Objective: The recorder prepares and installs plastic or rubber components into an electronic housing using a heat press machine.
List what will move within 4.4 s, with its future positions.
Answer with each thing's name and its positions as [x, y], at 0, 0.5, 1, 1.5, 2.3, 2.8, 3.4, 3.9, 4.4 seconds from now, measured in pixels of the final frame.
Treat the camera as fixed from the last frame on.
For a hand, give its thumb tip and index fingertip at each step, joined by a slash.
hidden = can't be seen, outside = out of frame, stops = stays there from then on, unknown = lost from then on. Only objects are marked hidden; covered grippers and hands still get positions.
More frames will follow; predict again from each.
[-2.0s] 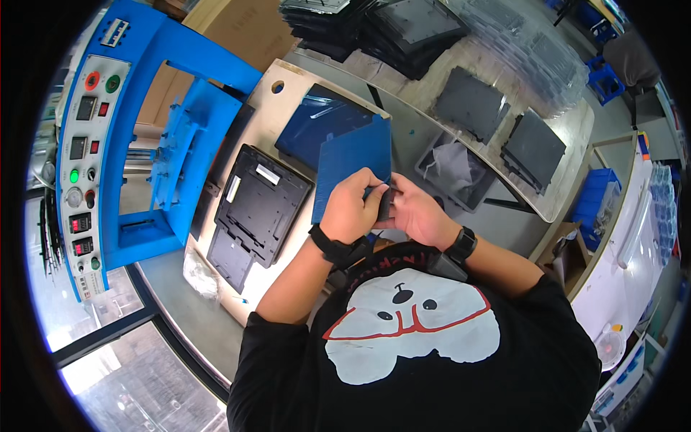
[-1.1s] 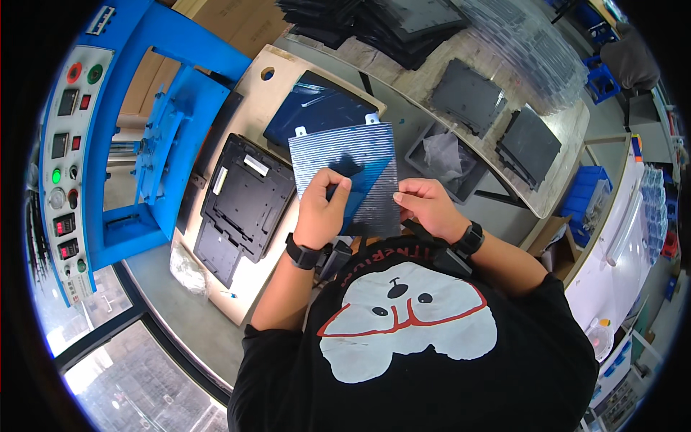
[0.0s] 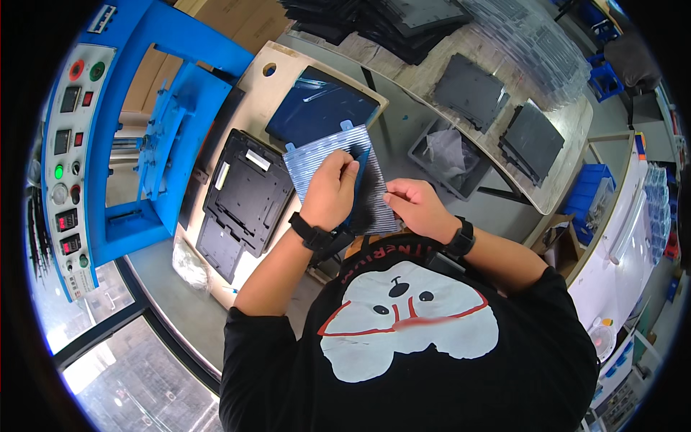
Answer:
thin gray ribbed sheet: [361, 186] [368, 190] [373, 182] [384, 174] [409, 178] [425, 191] [410, 172] [307, 162] [254, 187]
blue protective film with tabs: [329, 167] [338, 170] [342, 156] [352, 169] [349, 186] [348, 213] [339, 254] hidden hidden
left hand: [356, 165]/[352, 166] [353, 168]/[348, 162] [364, 140]/[358, 147] [342, 129]/[347, 146] [311, 143]/[309, 163] [303, 197]/[308, 210] [306, 256]/[314, 261] [323, 209]/[316, 204] [326, 274]/[329, 275]
right hand: [386, 198]/[388, 203] [388, 199]/[389, 201] [388, 190]/[393, 191] [409, 183]/[408, 186] [445, 184]/[447, 190] [463, 186]/[467, 191] [455, 162]/[448, 163] [347, 178]/[337, 173] [267, 213]/[271, 211]

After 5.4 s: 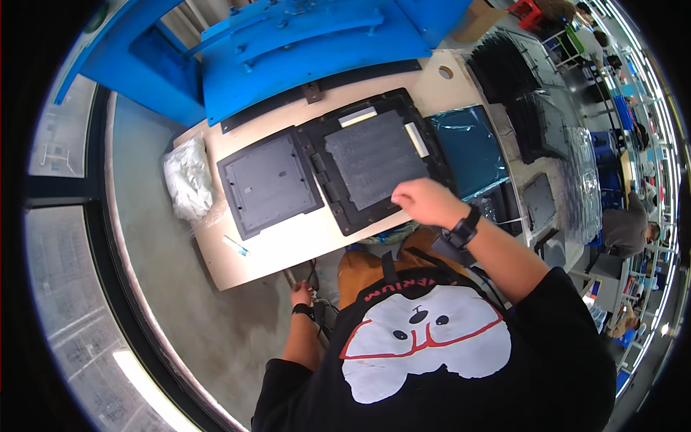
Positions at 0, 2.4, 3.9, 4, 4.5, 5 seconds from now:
large blue protective film: [469, 151] [469, 151] [473, 162] [469, 166] [403, 251] hidden
black ribbed housing panel: [468, 152] [468, 152] [449, 145] [447, 147] [456, 151] [462, 153]
left hand: [305, 279]/[306, 282] [347, 252]/[345, 254] [469, 171]/[474, 169] [467, 180]/[472, 177] [400, 274]/[398, 275] [379, 227]/[374, 222]
right hand: [398, 196]/[402, 196] [619, 266]/[641, 219] [472, 136]/[472, 132] [471, 136]/[472, 132] [479, 135]/[480, 135] [488, 137]/[491, 137]

